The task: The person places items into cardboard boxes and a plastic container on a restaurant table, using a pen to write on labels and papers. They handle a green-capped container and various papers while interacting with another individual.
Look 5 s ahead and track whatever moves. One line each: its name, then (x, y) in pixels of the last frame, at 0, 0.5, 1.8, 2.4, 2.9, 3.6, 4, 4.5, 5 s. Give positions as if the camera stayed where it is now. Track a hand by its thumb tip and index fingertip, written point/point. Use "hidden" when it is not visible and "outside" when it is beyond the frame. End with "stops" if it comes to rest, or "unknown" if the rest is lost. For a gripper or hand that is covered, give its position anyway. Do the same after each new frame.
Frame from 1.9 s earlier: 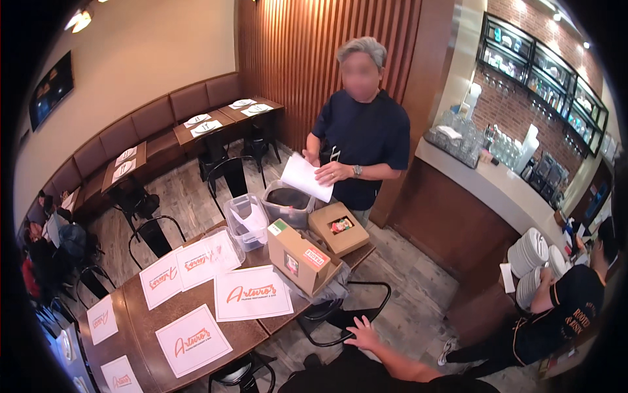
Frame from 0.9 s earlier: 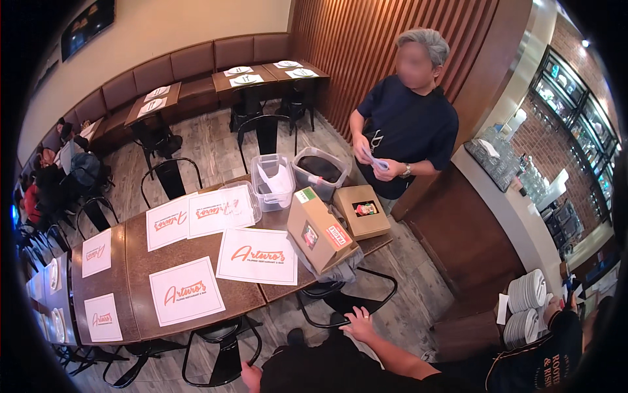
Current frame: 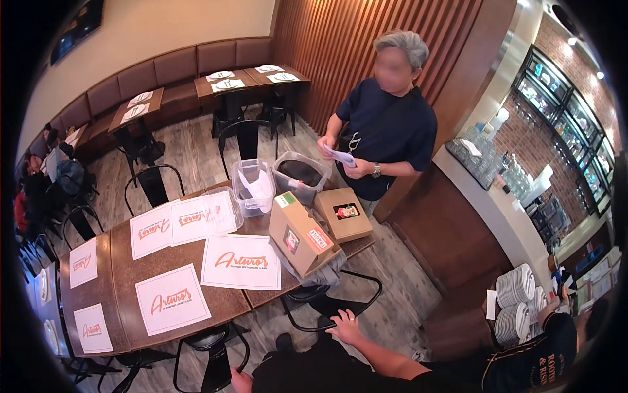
folded white papers: (339, 156) (309, 133) (313, 132) (309, 124) (319, 133) (341, 148) (344, 157) (344, 166) (343, 151)

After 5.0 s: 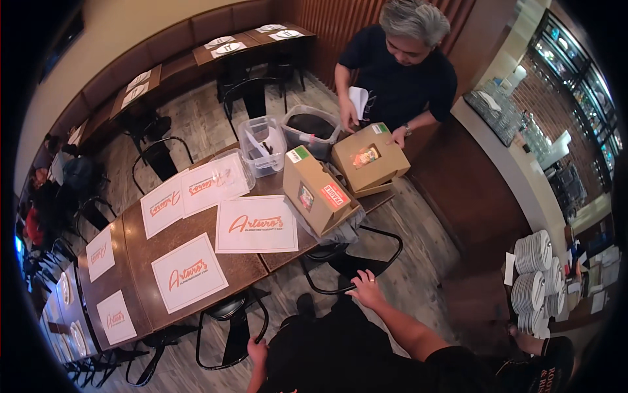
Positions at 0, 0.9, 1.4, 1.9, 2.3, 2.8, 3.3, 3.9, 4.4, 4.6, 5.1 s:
folded white papers: (358, 100) (362, 98) (348, 94) (341, 94) (344, 94) (350, 93) (356, 93) (356, 95) stops
green-capped white container: hidden hidden hidden hidden (357, 180) (357, 180) (371, 158) (386, 134) (367, 162) (361, 164) (375, 167)
cardboard box with picture label: (370, 160) (365, 167) (351, 166) (341, 159) (344, 161) (347, 163) (349, 162) (357, 167) (355, 168) (352, 170) (359, 171)
left hand: (258, 334)/(256, 333) (292, 334)/(290, 330) (278, 359)/(275, 357) (307, 363)/(303, 361) (334, 354)/(329, 352) (342, 346)/(338, 344) (309, 344)/(315, 343) (239, 323)/(240, 320) (259, 320)/(255, 322) (263, 333)/(256, 332) (259, 339)/(256, 336)
right hand: (348, 291)/(354, 279) (363, 277)/(366, 271) (401, 307)/(398, 309) (405, 311)/(401, 316) (405, 312)/(404, 315) (404, 309)/(403, 311) (386, 273)/(385, 270) (359, 285)/(367, 265) (360, 287)/(367, 267) (359, 286)/(365, 266) (368, 277)/(369, 268)

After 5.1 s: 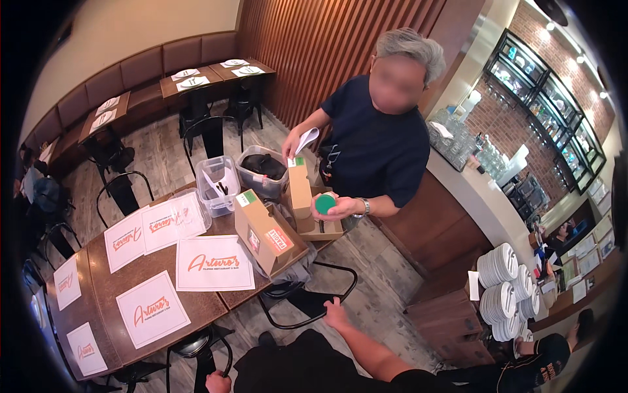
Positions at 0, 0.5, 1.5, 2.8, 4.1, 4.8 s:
folded white papers: (307, 139) (311, 137) (312, 139) (317, 139) (321, 140) (317, 136)
green-capped white container: (325, 204) (329, 192) (333, 180) (338, 167) (349, 153) (391, 93)

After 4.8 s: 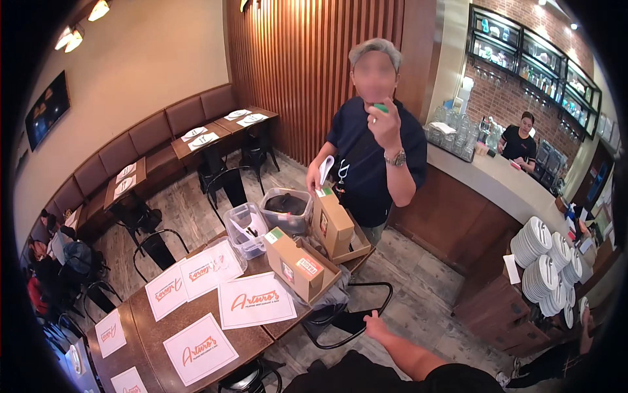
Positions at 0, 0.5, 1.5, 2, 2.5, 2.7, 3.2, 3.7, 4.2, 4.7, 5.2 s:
folded white papers: (326, 168) hidden hidden (325, 166) (321, 171) (316, 169) (337, 171) (353, 183) (351, 188) (352, 191) (346, 192)
green-capped white container: (381, 110) (311, 166) (275, 211) (257, 233) stops

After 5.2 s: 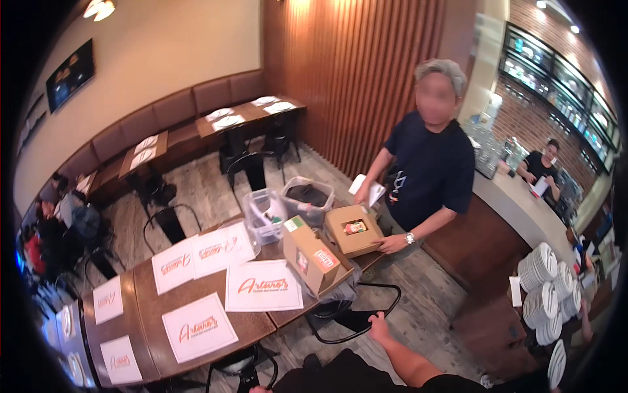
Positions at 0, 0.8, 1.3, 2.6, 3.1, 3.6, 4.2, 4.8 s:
folded white papers: (367, 190) (354, 190) (371, 192) (365, 192) (366, 186) (351, 183) (350, 174) (351, 163)
cardboard box with picture label: (354, 230) (345, 231) (353, 229) (349, 228) (343, 232) (346, 243) stops
cardboard box with fragile sticker: (313, 256) (313, 256) (313, 256) (313, 256) (313, 256) (313, 256) (318, 252) (352, 216)

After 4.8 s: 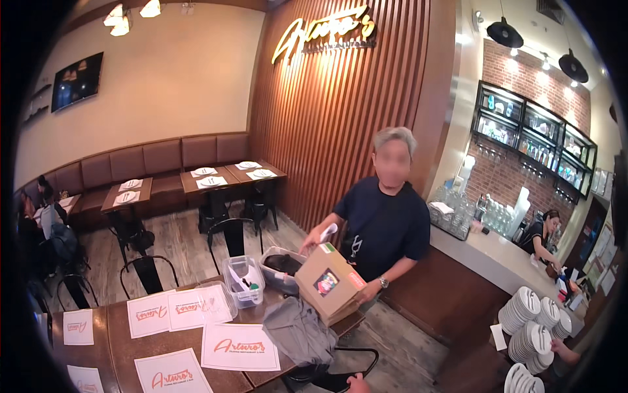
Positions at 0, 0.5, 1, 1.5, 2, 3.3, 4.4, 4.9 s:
folded white papers: (329, 232) (331, 232) (342, 238) (345, 239) (346, 236) (347, 245) (329, 249) (327, 255)

